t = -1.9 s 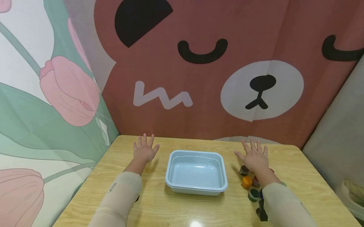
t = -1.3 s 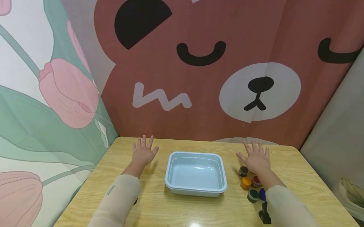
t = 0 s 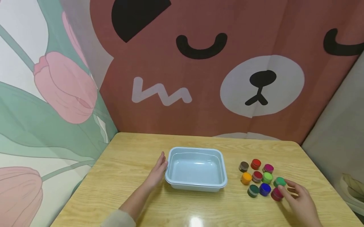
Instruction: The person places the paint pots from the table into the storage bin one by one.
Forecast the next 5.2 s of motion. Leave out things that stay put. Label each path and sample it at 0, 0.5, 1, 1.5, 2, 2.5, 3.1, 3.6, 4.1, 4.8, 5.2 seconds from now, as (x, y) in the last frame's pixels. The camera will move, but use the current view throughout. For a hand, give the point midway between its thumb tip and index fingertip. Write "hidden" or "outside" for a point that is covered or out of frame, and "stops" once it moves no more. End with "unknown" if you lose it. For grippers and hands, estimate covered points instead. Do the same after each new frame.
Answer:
magenta paint pot: (277, 194) (278, 194) (278, 194) (280, 183) (257, 169) (232, 159) (206, 155) (191, 156) (183, 157) (181, 164) (180, 164)
right hand: (285, 181) (281, 187) (279, 189) (282, 178) (257, 166) (231, 156) (205, 154) (189, 155) (182, 157) (178, 164) (178, 164)

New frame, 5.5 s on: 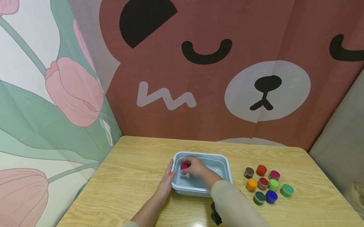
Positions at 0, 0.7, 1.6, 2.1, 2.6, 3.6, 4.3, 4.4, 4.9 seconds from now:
mint green paint pot: (287, 190) (287, 190) (287, 190) (287, 190) (287, 190) (288, 190) (288, 183) (286, 180) (273, 170)
right hand: (182, 167) (199, 159) (238, 163) (266, 169) (287, 176) (288, 185) (289, 178) (287, 175) (272, 165)

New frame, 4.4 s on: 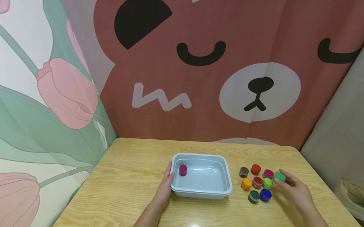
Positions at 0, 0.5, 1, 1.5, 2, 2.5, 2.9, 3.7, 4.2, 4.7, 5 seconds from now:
mint green paint pot: (279, 178) (267, 169) (242, 160) (220, 156) (202, 157) (194, 161) (191, 166) (191, 170) stops
right hand: (280, 173) (266, 164) (241, 156) (219, 153) (201, 155) (193, 160) (190, 166) (189, 171) (190, 170) (195, 165) (201, 160)

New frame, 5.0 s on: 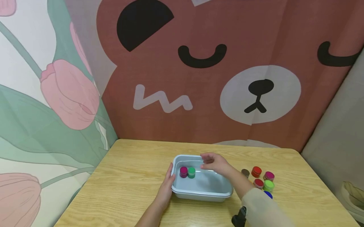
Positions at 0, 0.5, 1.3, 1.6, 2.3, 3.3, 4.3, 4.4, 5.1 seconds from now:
blue paint pot: (268, 195) (268, 195) (268, 195) (268, 195) (266, 197) (267, 197) (256, 179) (252, 176) (223, 165)
right hand: (201, 162) (217, 160) (252, 172) (262, 180) (267, 190) (265, 193) (255, 175) (251, 173) (222, 162)

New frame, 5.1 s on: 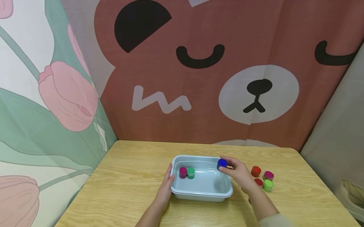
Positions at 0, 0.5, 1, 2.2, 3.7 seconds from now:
blue paint pot: (222, 165) (206, 162) (199, 167) (199, 172) (199, 173)
right hand: (221, 162) (205, 160) (198, 166) (198, 173) (216, 164)

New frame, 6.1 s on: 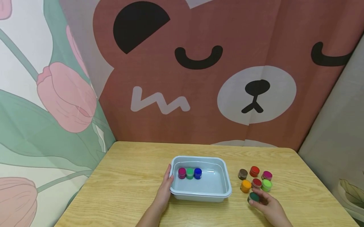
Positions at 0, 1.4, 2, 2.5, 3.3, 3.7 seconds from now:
dark green paint pot: (254, 199) (241, 179) (218, 166) (208, 164) (206, 169) (207, 171)
right hand: (251, 194) (240, 175) (217, 164) (207, 163) (204, 168) (205, 171)

